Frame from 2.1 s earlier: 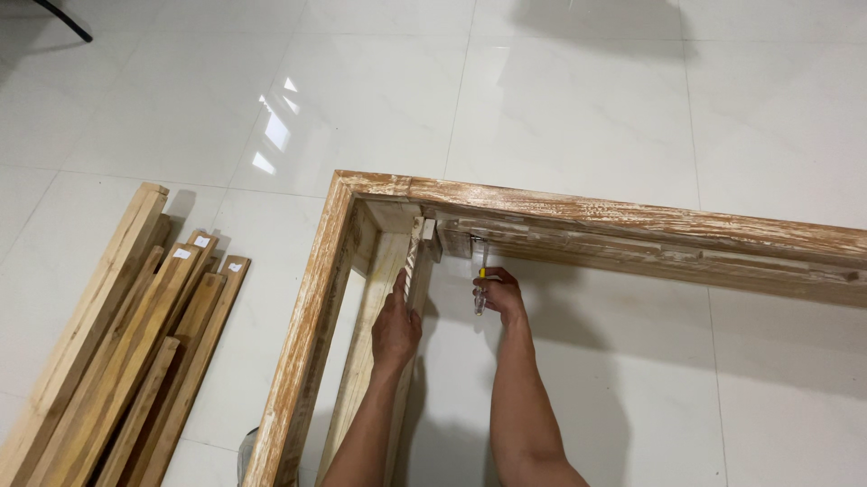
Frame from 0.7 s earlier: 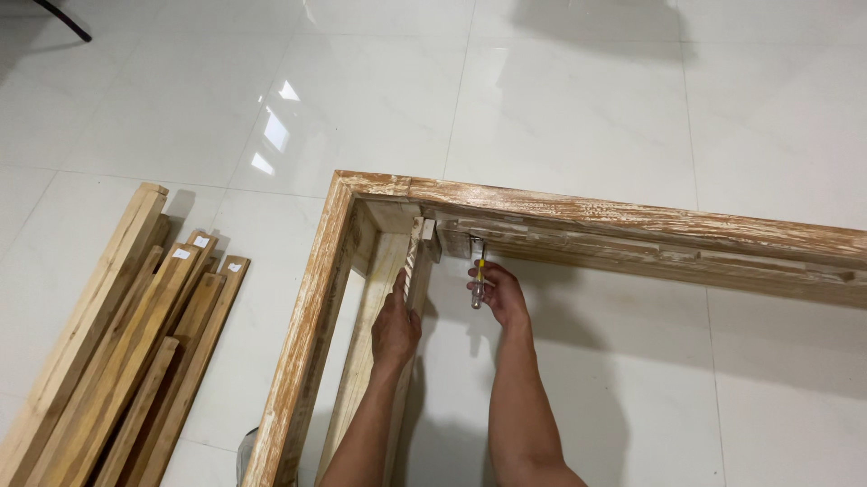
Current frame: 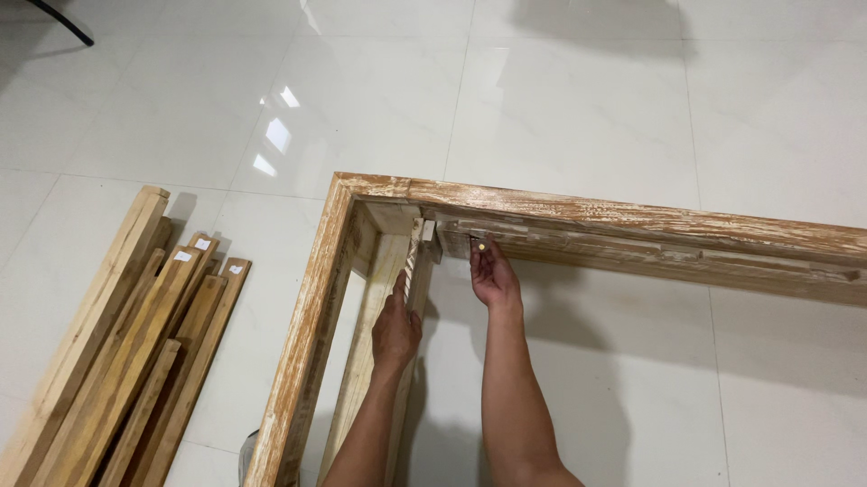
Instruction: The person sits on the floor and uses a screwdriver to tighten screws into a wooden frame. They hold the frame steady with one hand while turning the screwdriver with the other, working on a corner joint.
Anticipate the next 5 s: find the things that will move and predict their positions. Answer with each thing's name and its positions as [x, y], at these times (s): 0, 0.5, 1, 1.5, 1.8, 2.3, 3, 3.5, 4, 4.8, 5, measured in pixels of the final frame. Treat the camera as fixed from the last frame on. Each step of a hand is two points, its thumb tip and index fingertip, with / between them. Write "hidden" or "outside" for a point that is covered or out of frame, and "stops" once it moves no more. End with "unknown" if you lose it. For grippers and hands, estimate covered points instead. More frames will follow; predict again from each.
screwdriver with clear and yellow handle: [481, 249] [482, 247] [475, 277] [483, 277] [484, 276] [482, 278] [483, 274] [483, 277] [482, 270] [485, 247] [478, 263]
right hand: [487, 240]/[483, 243] [488, 231]/[489, 241] [470, 271]/[470, 275] [479, 278]/[483, 272] [481, 277]/[482, 272] [481, 278]/[481, 273] [484, 273]/[484, 266] [484, 277]/[483, 269] [485, 260]/[483, 259] [487, 235]/[480, 243] [479, 254]/[476, 262]

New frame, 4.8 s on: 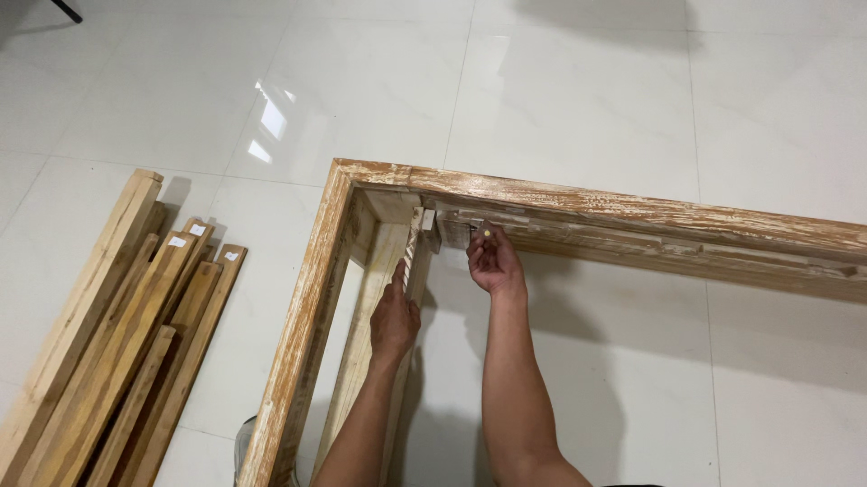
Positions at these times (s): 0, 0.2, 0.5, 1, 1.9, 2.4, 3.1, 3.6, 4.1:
screwdriver with clear and yellow handle: [484, 237] [476, 253] [470, 273] [483, 269] [480, 267] [479, 267] [480, 239] [478, 237] [473, 270]
right hand: [486, 225]/[478, 233] [477, 244]/[474, 252] [463, 273]/[471, 271] [483, 271]/[483, 265] [482, 267]/[480, 260] [479, 264]/[480, 257] [486, 232]/[482, 237] [484, 230]/[476, 236] [467, 272]/[474, 266]

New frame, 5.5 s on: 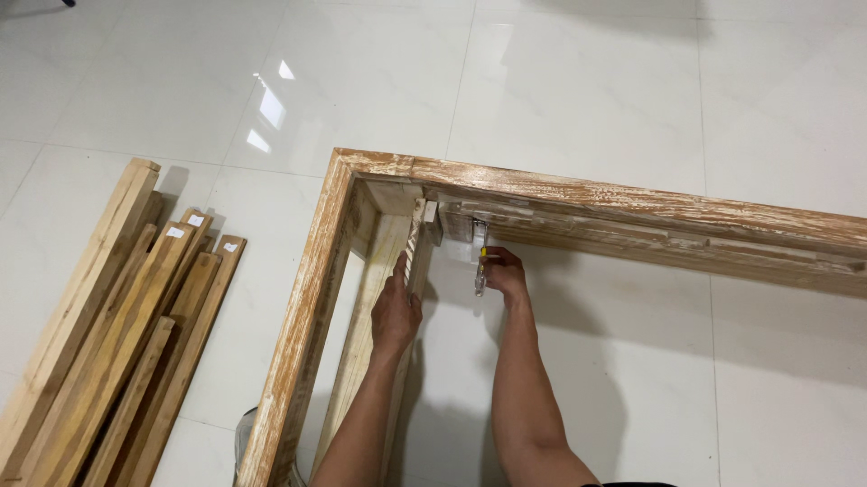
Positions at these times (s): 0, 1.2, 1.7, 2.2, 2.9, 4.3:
screwdriver with clear and yellow handle: [482, 258] [479, 243] [483, 227] [466, 264] [484, 260] [478, 258]
right hand: [479, 259]/[482, 252] [486, 236]/[483, 236] [492, 224]/[485, 227] [464, 264]/[463, 263] [482, 264]/[486, 256] [480, 252]/[480, 246]

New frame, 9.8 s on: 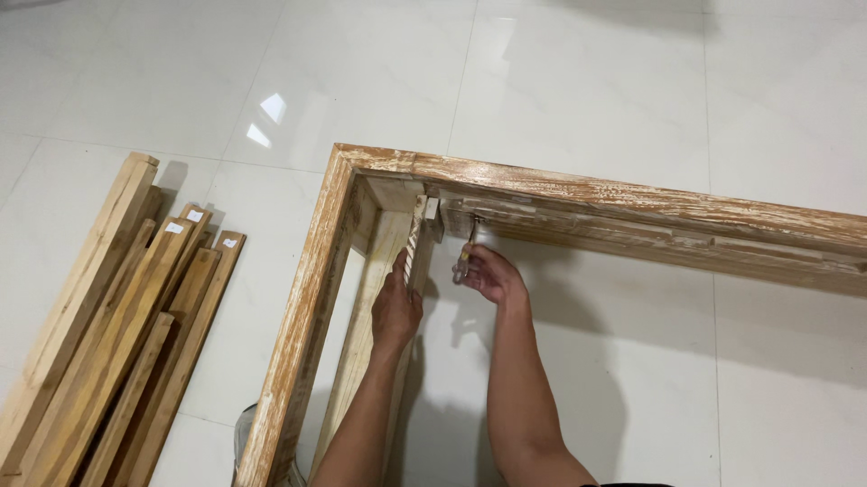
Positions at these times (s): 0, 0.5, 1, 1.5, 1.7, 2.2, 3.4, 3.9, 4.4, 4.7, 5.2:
right hand: [462, 245]/[460, 251] [478, 263]/[483, 257] [479, 259]/[482, 253] [481, 257]/[484, 251] [481, 255]/[485, 249] [479, 250]/[481, 247] [476, 239]/[473, 245] [474, 264]/[482, 257] [480, 260]/[486, 254] stops

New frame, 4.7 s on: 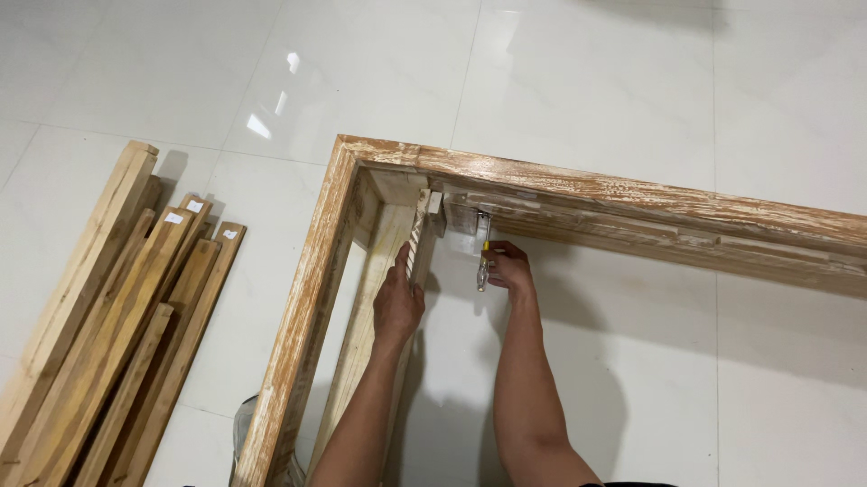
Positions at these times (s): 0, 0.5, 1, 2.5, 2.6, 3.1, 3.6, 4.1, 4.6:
screwdriver with clear and yellow handle: [485, 252] [483, 252] [483, 241] [486, 255] [486, 255] [484, 252] [484, 251] [484, 253] [487, 219]
right hand: [483, 251]/[488, 246] [480, 249]/[484, 246] [485, 235]/[483, 235] [484, 257]/[490, 250] [483, 258]/[490, 250] [482, 252]/[488, 246] [481, 251]/[486, 246] [480, 252]/[486, 247] [496, 214]/[490, 218]

